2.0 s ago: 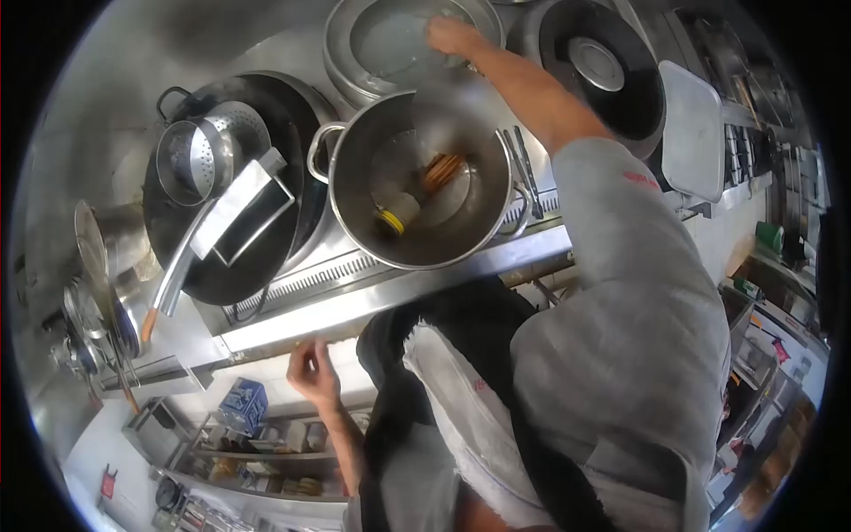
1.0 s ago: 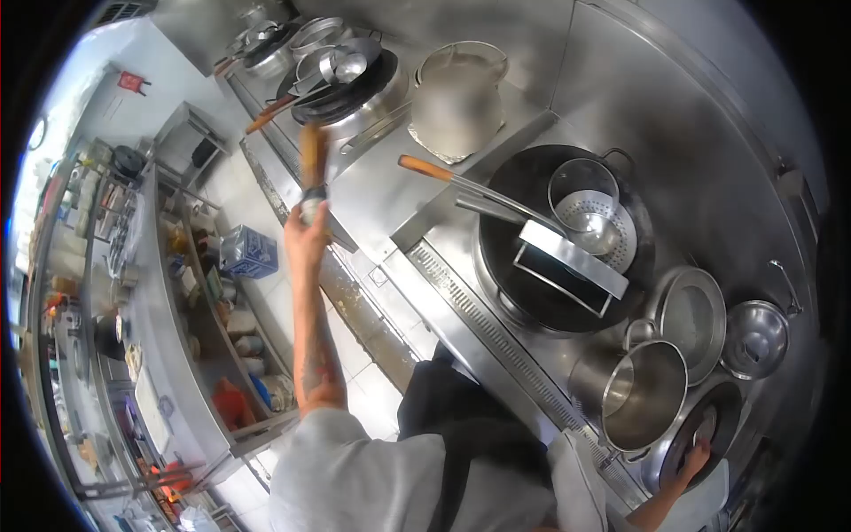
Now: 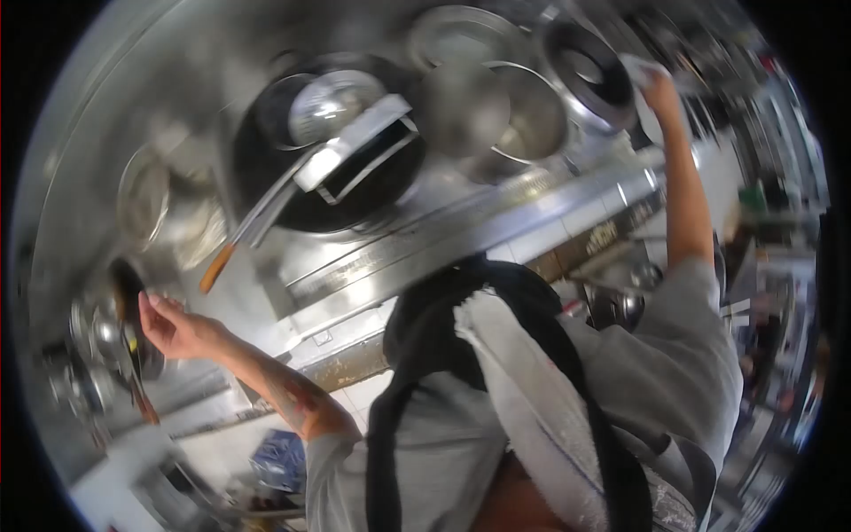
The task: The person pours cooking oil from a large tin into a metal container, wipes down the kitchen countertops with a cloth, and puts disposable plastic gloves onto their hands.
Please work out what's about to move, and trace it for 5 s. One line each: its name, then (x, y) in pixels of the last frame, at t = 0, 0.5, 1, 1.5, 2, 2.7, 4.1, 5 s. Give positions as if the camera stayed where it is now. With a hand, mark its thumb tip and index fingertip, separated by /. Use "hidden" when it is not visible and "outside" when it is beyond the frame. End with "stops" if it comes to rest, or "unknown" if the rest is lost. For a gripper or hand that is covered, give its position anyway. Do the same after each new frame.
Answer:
two-handled steel stockpot: (512, 117) (512, 117) (514, 129) (515, 140) (520, 138) (506, 133) stops
metal tongs: (557, 152) (557, 152) (547, 130) (554, 135) (561, 141) (561, 141) (561, 141) (626, 122)
rectangular metal tray: (644, 96) (662, 104) (662, 104) (662, 104) (662, 104) (664, 110) (608, 78) (601, 64)
left hand: (154, 294)/(144, 293) (514, 156)/(497, 155) (550, 166)/(550, 157) (491, 151)/(497, 158) (533, 139)/(521, 142) (551, 188)/(550, 177) (625, 191)/(626, 187) (619, 225)/(613, 220)
right hand: (640, 80)/(642, 65) (575, 105)/(577, 93) (558, 133)/(555, 131) (608, 120)/(589, 133) (609, 156)/(590, 169) (654, 135)/(649, 136) (627, 113)/(616, 118) (638, 143)/(627, 148)

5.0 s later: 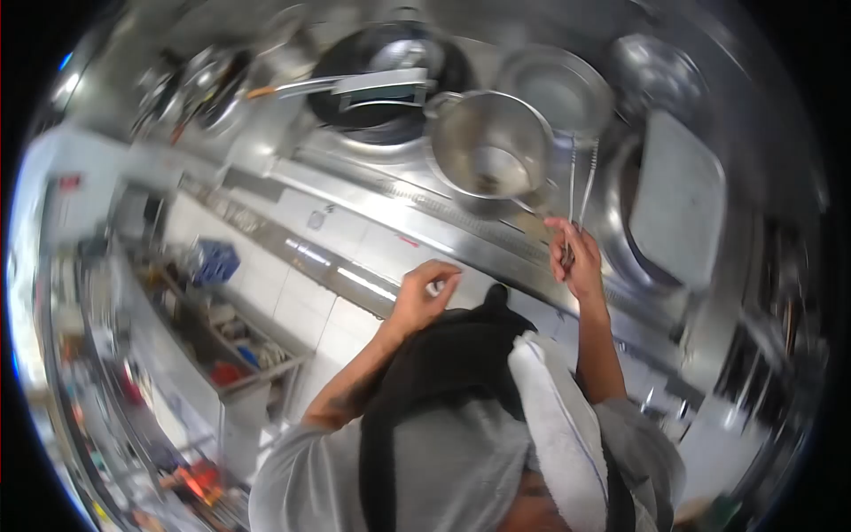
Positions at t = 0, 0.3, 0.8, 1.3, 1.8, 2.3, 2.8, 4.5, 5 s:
metal tongs: (578, 202) (332, 226) (234, 253) (223, 211) (201, 206) (192, 229) hidden hidden hidden
left hand: (455, 278)/(455, 268) (321, 232)/(332, 227) (234, 278)/(241, 275) (213, 276)/(220, 276) (189, 286)/(193, 291) (139, 342)/(140, 343) (134, 367)/(136, 370) unknown
right hand: (563, 226)/(548, 224) (351, 234)/(354, 242) (237, 263)/(249, 269) (221, 216)/(227, 222) (202, 211)/(208, 215) (193, 234)/(200, 230) (194, 261)/(199, 256) unknown

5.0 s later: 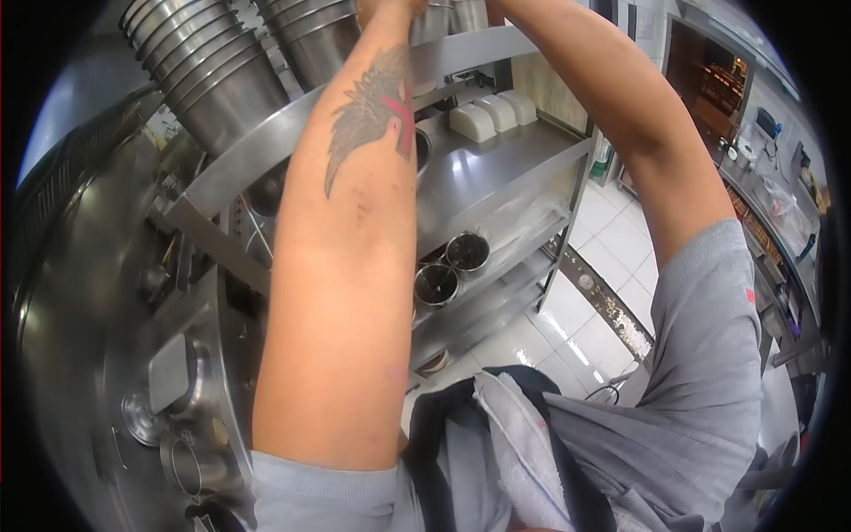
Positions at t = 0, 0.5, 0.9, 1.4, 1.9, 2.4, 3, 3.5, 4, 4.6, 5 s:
metal tongs: hidden hidden hidden (239, 487) (252, 416) (208, 406) (139, 453) outside hidden outside outside
small steel canister: hidden hidden hidden (284, 499) outside (161, 468) (156, 478) outside hidden outside outside

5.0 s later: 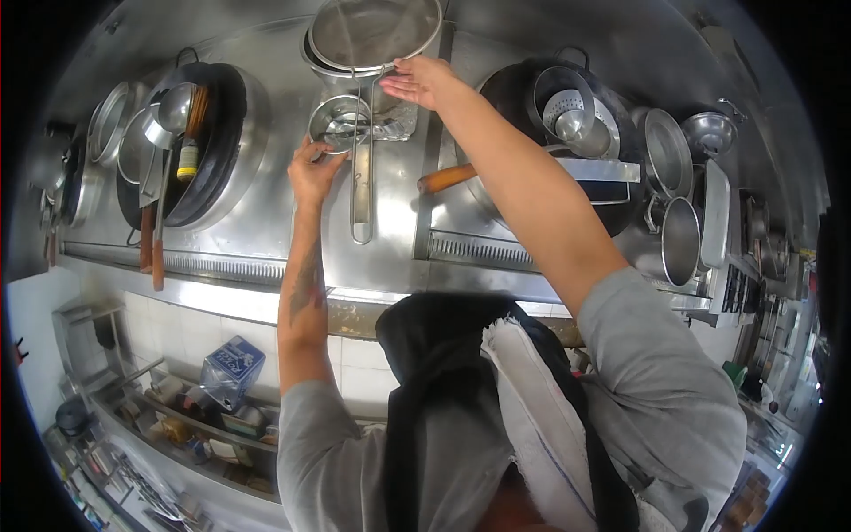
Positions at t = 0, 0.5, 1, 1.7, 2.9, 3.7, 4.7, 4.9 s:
long-handled mesh strainer: (375, 29) (362, 26) (357, 23) (360, 15) (360, 15) (360, 15) hidden hidden
steel oil pot: (366, 73) (360, 74) (355, 65) (358, 56) (358, 56) (358, 56) hidden hidden
left hand: (343, 152)/(330, 146) (357, 156)/(340, 150) (356, 139)/(341, 132) (313, 170)/(275, 147) (392, 447)/(386, 448) (227, 473)/(218, 480) (209, 482)/(210, 484) (170, 464)/(176, 470)
right hand: (397, 62)/(397, 67) (387, 54)/(385, 57) (387, 44)/(382, 47) (395, 39)/(409, 46) (535, 354)/(526, 336) (277, 392)/(265, 380) (108, 333)/(108, 327) (108, 335)/(107, 328)

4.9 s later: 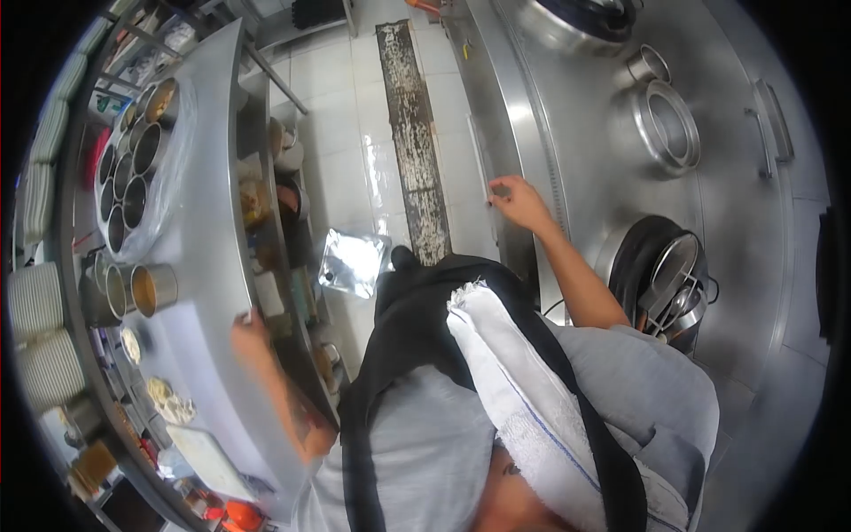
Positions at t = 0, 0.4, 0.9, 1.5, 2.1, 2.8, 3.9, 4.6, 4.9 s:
round steel container: hidden outside outside outside outside outside outside (620, 122) (623, 124)
left hand: (258, 310)/(251, 316) (321, 72)/(313, 74) (299, 60)/(294, 68) outside outside outside outside (587, 58)/(577, 75) (432, 74)/(433, 98)
right hand: (496, 195)/(497, 183) (505, 89)/(508, 82) outside outside outside unknown

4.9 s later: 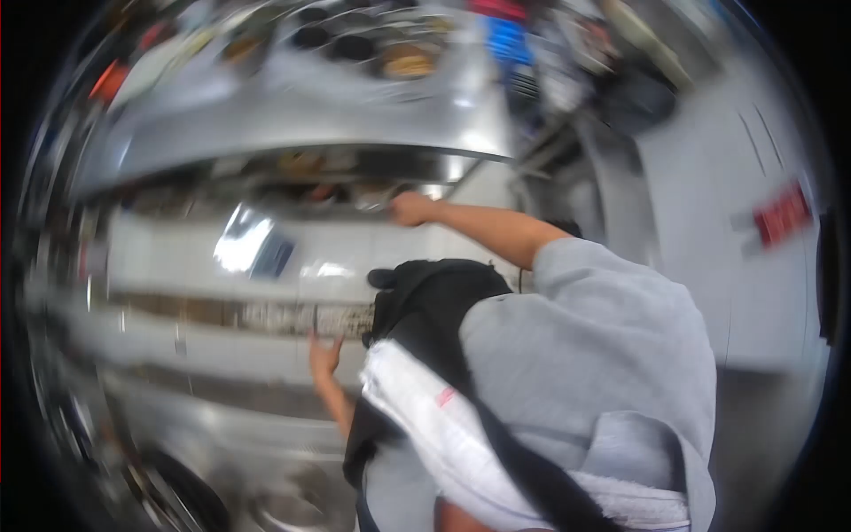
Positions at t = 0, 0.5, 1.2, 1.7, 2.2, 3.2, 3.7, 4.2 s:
large blue cooking oil tin: (254, 243) (254, 243) (254, 243) (254, 243) (254, 243) (254, 250) (194, 276) (167, 358)
left hand: (330, 335)/(313, 330) (316, 285)/(307, 274) (398, 370)/(398, 376) (300, 375)/(298, 379) (250, 339)/(245, 347) (246, 241)/(249, 242) (180, 251)/(175, 261) (90, 380)/(87, 392)
right hand: (398, 221)/(398, 215) (519, 227)/(522, 230) (462, 225)/(459, 224) (310, 188)/(306, 182) (253, 185)/(250, 174) (185, 183)/(170, 166) (174, 187)/(168, 184) (175, 266)/(187, 275)

